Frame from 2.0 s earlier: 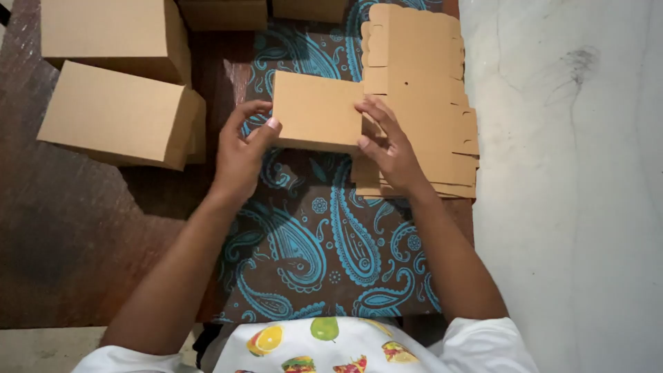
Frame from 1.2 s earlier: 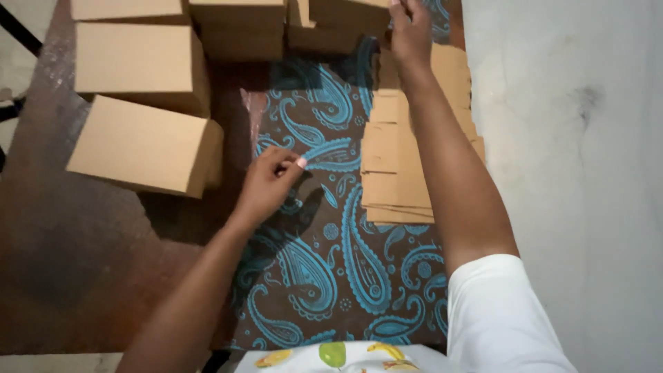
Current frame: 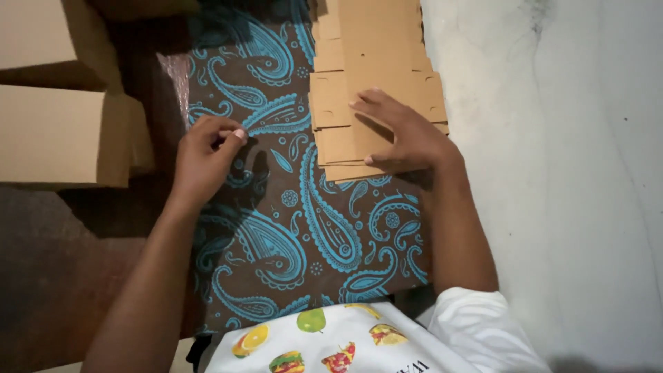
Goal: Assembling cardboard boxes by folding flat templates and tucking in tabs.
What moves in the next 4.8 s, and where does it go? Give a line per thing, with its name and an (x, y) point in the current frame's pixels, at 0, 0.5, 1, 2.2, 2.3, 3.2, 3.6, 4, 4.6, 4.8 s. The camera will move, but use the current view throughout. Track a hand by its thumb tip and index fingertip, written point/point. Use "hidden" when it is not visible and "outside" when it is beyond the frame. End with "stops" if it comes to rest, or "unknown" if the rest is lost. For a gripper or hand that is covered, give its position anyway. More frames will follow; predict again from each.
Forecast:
flat die-cut cardboard box template: (373, 70) (373, 66) (458, 30) (283, 165) (285, 147) (279, 173) (280, 165) stops
left hand: (240, 135)/(243, 130) (240, 135)/(244, 129) (242, 132)/(249, 137) (176, 115)/(207, 107) (128, 108)/(206, 80) (276, 100)/(255, 49) (277, 114)/(250, 46) (271, 110)/(267, 98) (246, 89)/(224, 51) (225, 88)/(211, 44)
right hand: (366, 162)/(350, 105) (389, 116)/(382, 112) (507, 86)/(505, 83) (355, 219)/(370, 189) (354, 222)/(378, 195) (298, 83)/(299, 39) (288, 99)/(286, 43) (288, 104)/(288, 95) (317, 87)/(304, 38) (320, 65)/(321, 36)

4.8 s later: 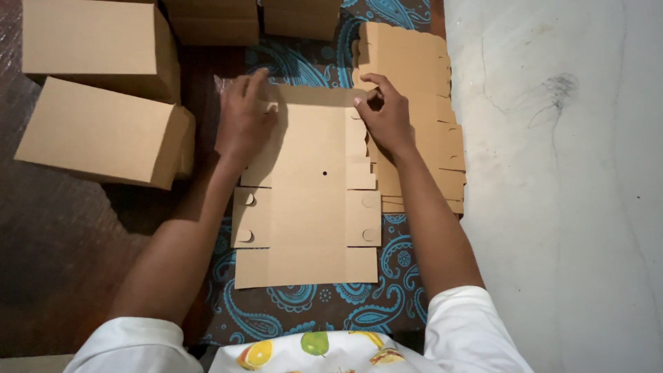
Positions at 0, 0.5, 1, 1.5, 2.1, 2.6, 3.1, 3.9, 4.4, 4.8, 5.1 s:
flat die-cut cardboard box template: (308, 186) (311, 183) (319, 180) (305, 188) (305, 189) (297, 188) (303, 180) (305, 153) (307, 119) (308, 108) (306, 110)
left hand: (268, 111)/(265, 73) (277, 119)/(274, 107) (327, 201)/(319, 184) (309, 200)/(304, 178) (270, 161)/(264, 153) (288, 100)/(299, 92) (300, 178)/(318, 149) (288, 121)/(292, 119) (211, 68)/(256, 92) (295, 120)/(293, 107) (295, 154)/(293, 132)
right hand: (358, 104)/(362, 80) (350, 111)/(352, 95) (368, 122)/(359, 117) (330, 187)/(329, 167) (335, 174)/(355, 159) (335, 150)/(321, 127) (334, 199)/(336, 157) (307, 206)/(311, 205) (311, 155)/(326, 107) (318, 159)/(312, 138) (300, 159)/(315, 136)

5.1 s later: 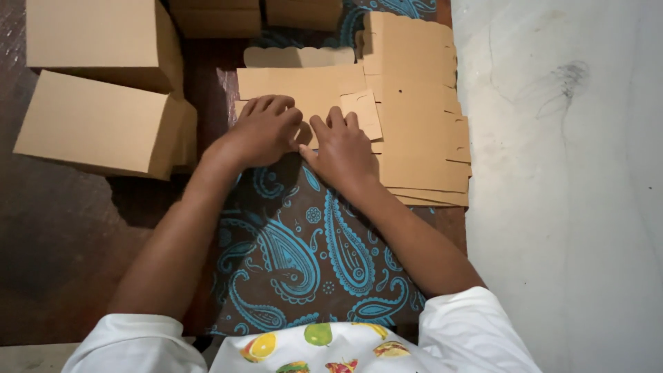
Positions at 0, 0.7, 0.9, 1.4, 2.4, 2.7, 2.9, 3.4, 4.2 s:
flat die-cut cardboard box template: (309, 102) (316, 103) (315, 105) (311, 100) (327, 101) (326, 99) (330, 96) (325, 125) (325, 131)
left hand: (298, 146)/(296, 125) (314, 139)/(298, 68) (316, 136)/(301, 65) (320, 116)/(284, 82) (298, 137)/(297, 140) (287, 139)/(292, 142) (281, 132)/(282, 138) (298, 194)/(310, 146) (328, 181)/(327, 166)
right hand: (303, 151)/(317, 128) (332, 139)/(356, 75) (329, 146)/(354, 77) (336, 117)/(353, 79) (345, 136)/(353, 136) (372, 128)/(370, 127) (382, 123)/(381, 122) (350, 192)/(345, 151) (342, 183)/(347, 169)

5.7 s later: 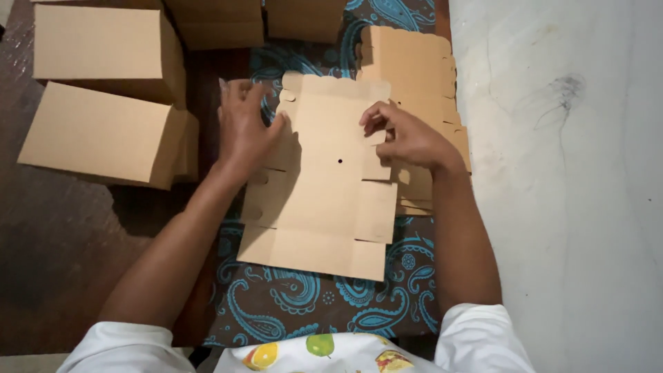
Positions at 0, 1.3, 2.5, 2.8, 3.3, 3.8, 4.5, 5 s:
flat die-cut cardboard box template: (323, 176) (306, 189) (306, 191) (305, 187) (306, 185) (304, 184) (304, 186) (321, 155)
left hand: (282, 117)/(270, 99) (300, 139)/(293, 113) (268, 114)/(257, 93) (270, 112)/(262, 97) (279, 128)/(283, 123) (278, 144)/(282, 125) (255, 157)/(246, 152) (267, 121)/(268, 106)
right hand: (383, 155)/(363, 128) (342, 127)/(338, 111) (373, 112)/(377, 89) (361, 130)/(366, 94) (341, 132)/(336, 124) (342, 144)/(337, 124) (355, 176)/(354, 146) (374, 118)/(376, 108)

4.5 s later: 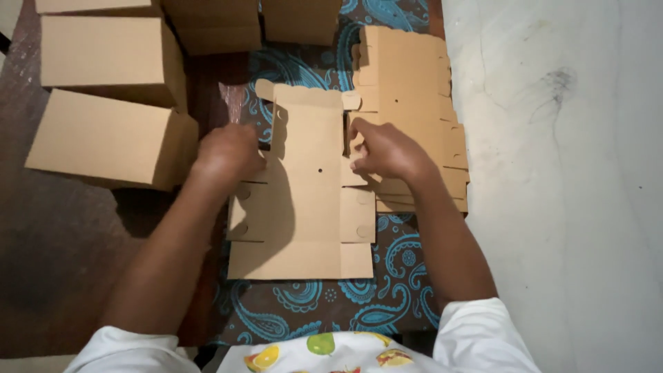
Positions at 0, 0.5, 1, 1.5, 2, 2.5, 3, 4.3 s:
flat die-cut cardboard box template: (306, 184) (321, 153) (329, 140) (330, 139) (329, 141) (328, 141) (327, 130) (320, 125)
left hand: (257, 157)/(248, 153) (268, 121)/(268, 106) (291, 132)/(299, 128) (296, 128)/(295, 125) (294, 136)/(295, 129) (302, 146)/(296, 126) (286, 131)/(282, 104) (279, 134)/(276, 89)
right hand: (356, 173)/(354, 144) (372, 115)/(374, 105) (357, 120)/(351, 115) (359, 121)/(355, 113) (362, 136)/(354, 121) (355, 143)/(354, 118) (368, 130)/(360, 108) (369, 128)/(376, 82)

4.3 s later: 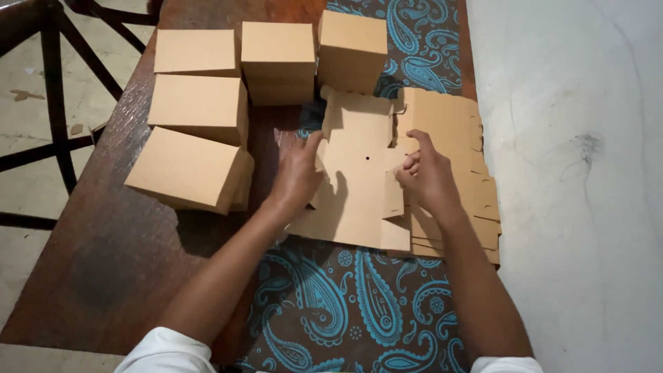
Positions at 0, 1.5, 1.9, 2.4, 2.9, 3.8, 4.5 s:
left hand: (319, 175)/(321, 137) (324, 192)/(333, 180) (319, 192)/(330, 186) (328, 205)/(333, 187) (338, 210)/(345, 186) (334, 218)/(334, 197) (289, 225)/(327, 206)
right hand: (400, 176)/(409, 136) (385, 190)/(385, 181) (386, 197)/(382, 186) (386, 205)/(383, 187) (380, 206)/(373, 174) (395, 202)/(393, 184) (416, 242)/(390, 213)

